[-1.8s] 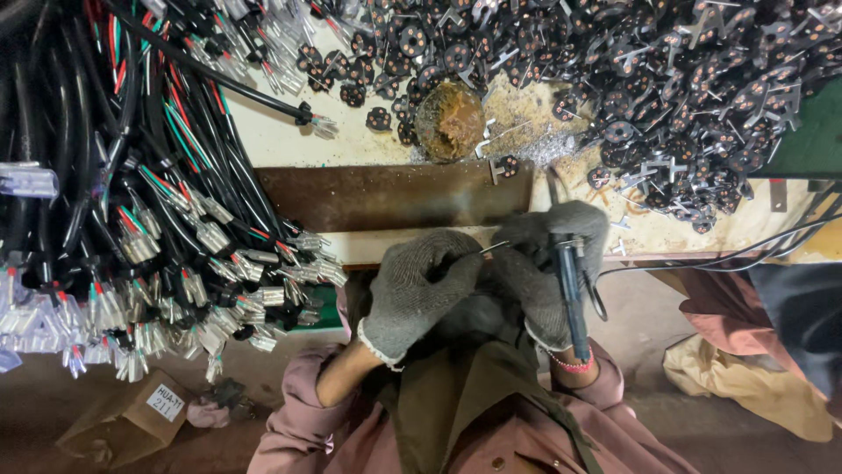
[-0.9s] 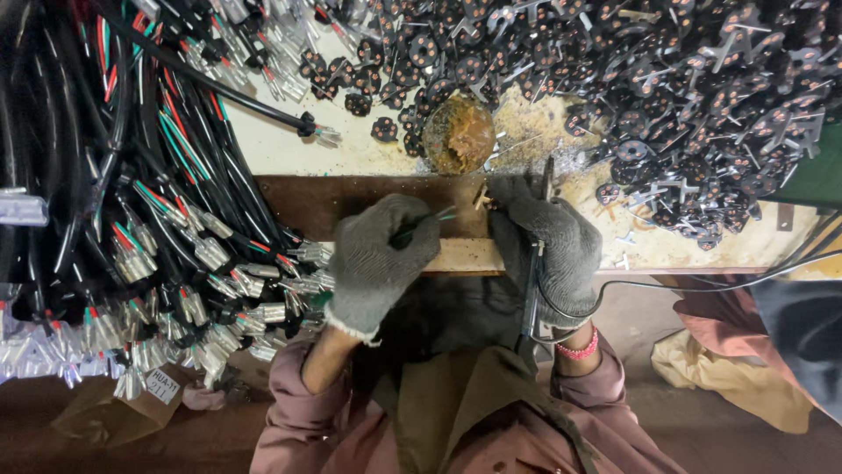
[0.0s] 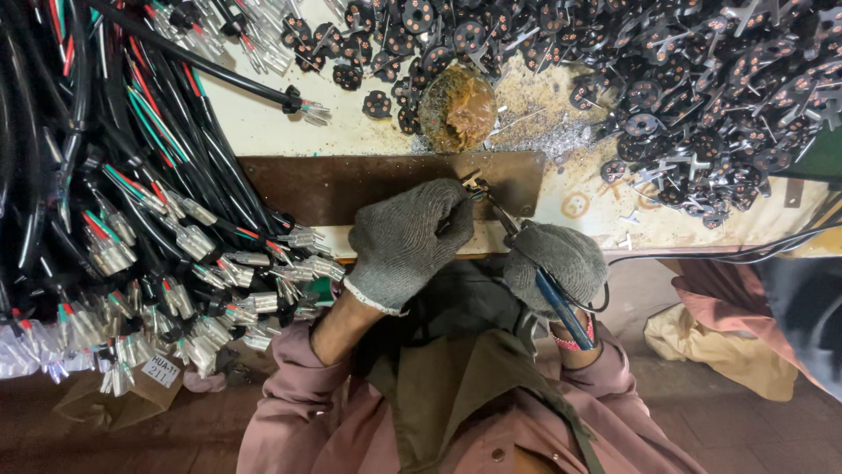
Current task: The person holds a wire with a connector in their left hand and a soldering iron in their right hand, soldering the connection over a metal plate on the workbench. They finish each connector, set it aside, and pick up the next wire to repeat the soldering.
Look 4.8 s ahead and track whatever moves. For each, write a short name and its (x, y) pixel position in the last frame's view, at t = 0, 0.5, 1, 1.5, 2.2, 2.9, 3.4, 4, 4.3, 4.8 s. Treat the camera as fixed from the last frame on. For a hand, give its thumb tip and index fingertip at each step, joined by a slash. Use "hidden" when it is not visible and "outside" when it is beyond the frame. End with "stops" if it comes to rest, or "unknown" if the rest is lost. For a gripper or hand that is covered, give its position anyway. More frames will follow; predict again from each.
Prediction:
blue-handled soldering iron: (539, 273) (537, 274) (540, 264) (530, 269) (536, 263) (607, 274) (615, 298) (537, 232) (533, 262) (550, 258)
black cable with red and green wires: (441, 226) (451, 227) (454, 222) (455, 223) (457, 220) (455, 223) (456, 229) (462, 221) (422, 228) (438, 231)
round black connector with metal tab: (475, 187) (480, 186) (480, 182) (477, 182) (478, 181) (478, 188) (478, 196) (467, 203) (462, 206) (469, 189)
left hand: (467, 207)/(462, 198) (479, 219)/(470, 204) (478, 214)/(472, 193) (477, 219)/(471, 194) (473, 211)/(470, 194) (470, 210)/(467, 201) (474, 209)/(478, 198) (485, 217)/(466, 204) (451, 216)/(447, 213) (462, 229)/(456, 207)
right hand: (516, 258)/(523, 239) (515, 260)/(524, 234) (519, 264)/(530, 236) (495, 254)/(510, 241) (502, 246)/(515, 240) (577, 236)/(583, 238) (558, 239)/(560, 243) (508, 207)/(527, 198) (478, 241)/(502, 221) (486, 233)/(491, 222)

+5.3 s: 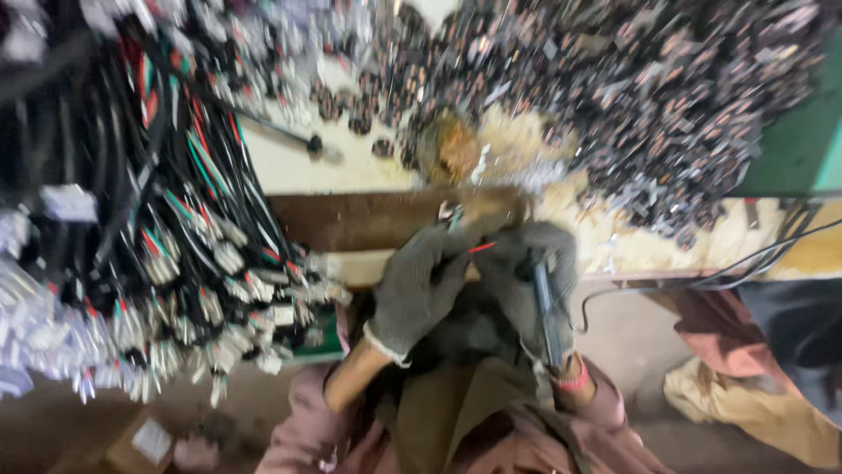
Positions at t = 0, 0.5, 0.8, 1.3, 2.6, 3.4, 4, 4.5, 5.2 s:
blue-handled soldering iron: (541, 279) (538, 260) (546, 261) (564, 263) (519, 274) (526, 266) (531, 300) (517, 306) (529, 301)
black cable with red and green wires: (445, 263) (440, 251) (442, 253) (397, 175) (456, 248) (456, 244) (458, 248) stops
round black connector with metal tab: (450, 213) (458, 204) (464, 214) (368, 124) (475, 222) stops
left hand: (464, 259)/(460, 253) (465, 245)/(463, 235) (472, 252)/(472, 244) (417, 169)/(411, 157) (464, 245)/(461, 233) (463, 239)/(460, 223) (466, 239)/(460, 226) (470, 260)/(468, 233) (474, 247)/(467, 230)
right hand: (488, 265)/(501, 250) (486, 248)/(517, 221) (493, 255)/(504, 233) (534, 250)/(571, 223) (477, 249)/(501, 229) (484, 248)/(497, 222) (500, 292)/(509, 280) (492, 300)/(499, 282) (498, 288)/(507, 267)

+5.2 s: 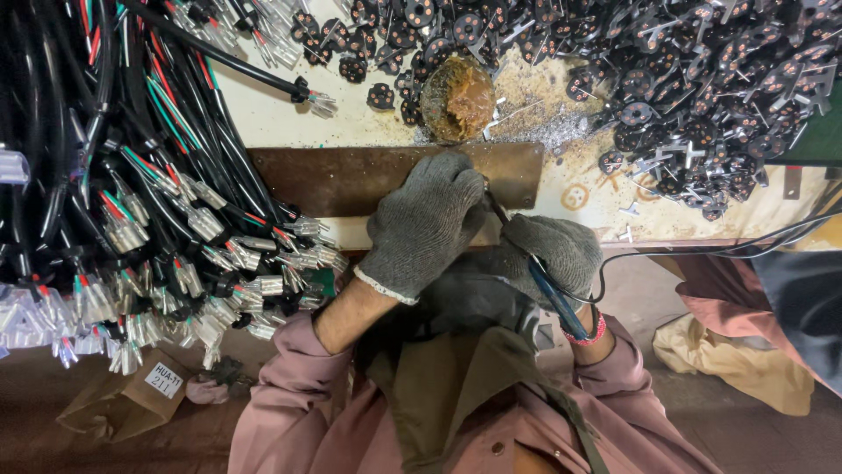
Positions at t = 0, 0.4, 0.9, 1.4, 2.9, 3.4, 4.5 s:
blue-handled soldering iron: (537, 267) (543, 271) (530, 268) (530, 252) (577, 176) (558, 236) (550, 238)
black cable with red and green wires: (468, 211) (469, 212) hidden hidden (441, 204) (438, 206) (434, 204)
round black connector with metal tab: (483, 184) (486, 190) hidden hidden (452, 186) stops
round black connector with metal tab: hidden hidden hidden hidden hidden (550, 152) (520, 171)
left hand: (481, 208)/(475, 189) (477, 209)/(475, 189) (475, 195)/(468, 186) (476, 182)/(472, 166) (447, 196)/(439, 193) (444, 196)/(440, 194) (439, 191)/(434, 195)
right hand: (504, 253)/(516, 231) (505, 252)/(517, 235) (495, 246)/(506, 226) (496, 221)/(505, 209) (540, 94)/(562, 80) (528, 195)/(547, 178) (514, 191)/(533, 185)

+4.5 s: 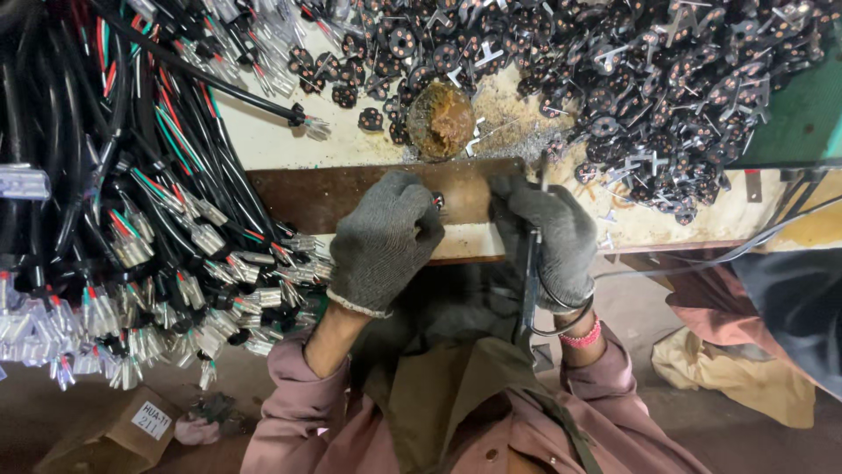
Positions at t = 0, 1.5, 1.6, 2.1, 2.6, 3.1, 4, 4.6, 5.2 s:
blue-handled soldering iron: (534, 248) (585, 237) (596, 236) (583, 221) (638, 241) (586, 288) (546, 269) (547, 258) (539, 244)
black cable with red and green wires: (424, 221) hidden (520, 227) outside hidden hidden hidden hidden hidden
black cable with red and green wires: (178, 66) (178, 66) (178, 66) (141, 41) (486, 286) (404, 254) (412, 257) (427, 269) (404, 166)
round black connector with metal tab: (501, 184) (483, 177) stops
left hand: (428, 208)/(423, 211) (437, 273)/(436, 246) (493, 253)/(500, 223) (306, 166)/(295, 141) (433, 326)/(442, 275) (448, 250)/(448, 240) (445, 251)/(445, 240) (454, 267)/(457, 256) (437, 171)/(428, 170)
right hand: (498, 206)/(515, 198) (543, 206)/(551, 195) (542, 204)/(549, 194) (555, 194)/(571, 188) (619, 212)/(596, 191) (529, 244)/(531, 237) (486, 242)/(510, 238) (476, 248)/(491, 227) (486, 203)/(521, 188)

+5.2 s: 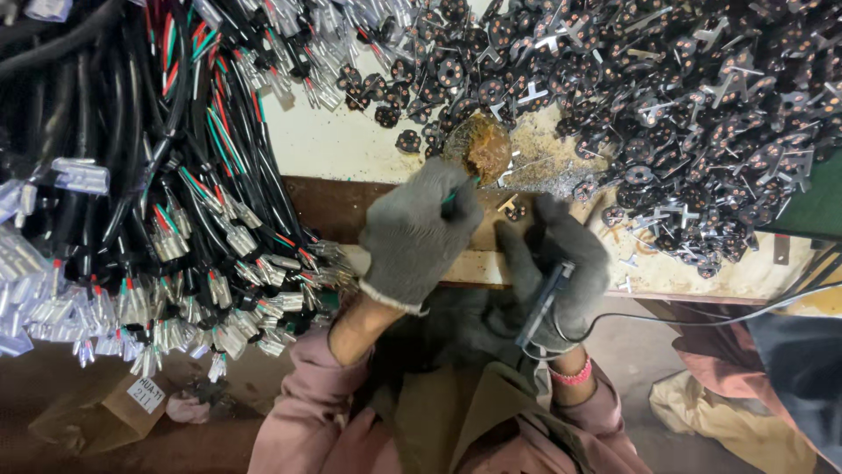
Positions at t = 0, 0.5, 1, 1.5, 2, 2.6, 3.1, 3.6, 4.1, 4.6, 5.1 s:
blue-handled soldering iron: (558, 279) (538, 286) (571, 298) (576, 317) (556, 311) (548, 312) (553, 302) (554, 308) (549, 307) (550, 307) (582, 304)
black cable with red and green wires: (450, 204) (459, 242) (429, 218) (445, 247) (480, 245) (486, 242) (486, 248) (487, 242) (484, 245) (485, 241) (476, 254)
round black connector with metal tab: (514, 208) (492, 219) (493, 220) (493, 220) (493, 220) (499, 222) (496, 220) (500, 223) (500, 225) (497, 222) (485, 235)
left hand: (467, 197)/(459, 195) (475, 240)/(470, 233) (450, 203)/(445, 200) (466, 236)/(460, 229) (489, 241)/(480, 238) (495, 248)/(487, 236) (492, 237)/(488, 227) (493, 246)/(486, 236) (494, 255)/(488, 236) (490, 251)/(485, 239) (483, 250)/(481, 237)
right hand: (509, 232)/(547, 222) (497, 242)/(513, 230) (549, 274)/(534, 260) (560, 293)/(547, 263) (538, 295)/(541, 268) (525, 294)/(541, 266) (525, 297)/(544, 268) (518, 288)/(533, 270) (516, 285)/(531, 270) (516, 283)/(534, 265) (535, 273)/(570, 257)

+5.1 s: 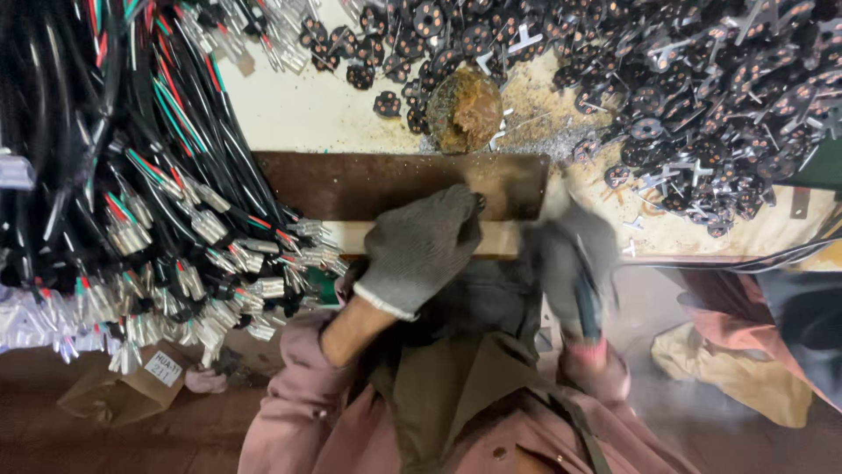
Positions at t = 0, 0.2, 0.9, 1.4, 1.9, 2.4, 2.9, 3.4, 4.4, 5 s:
blue-handled soldering iron: (583, 270) (626, 319) (506, 273) (564, 257) (559, 254) (566, 258) (567, 248) (584, 255) (538, 257) (536, 252)
black cable with red and green wires: (463, 226) (475, 223) (469, 213) (462, 226) (441, 237) (443, 238) (451, 235) (394, 146) (460, 225) (467, 216)
round black connector with metal tab: (478, 201) (490, 198) (486, 194) (494, 188) (472, 197) (466, 187) (479, 191) (377, 99) (481, 204) (484, 196)
left hand: (477, 217)/(475, 204) (486, 216)/(480, 205) (485, 201)/(469, 195) (480, 223)/(470, 199) (467, 239)/(465, 226) (467, 229)/(464, 220) (473, 232)/(473, 221) (417, 147)/(410, 140) (467, 234)/(473, 215) (476, 217)/(472, 201)
right hand: (534, 239)/(570, 220) (545, 244)/(590, 224) (487, 256)/(491, 233) (503, 225)/(517, 217) (494, 245)/(510, 226) (510, 230)/(544, 218) (508, 234)/(525, 213) (529, 228)/(542, 213) (494, 222)/(505, 201) (488, 227)/(510, 198)

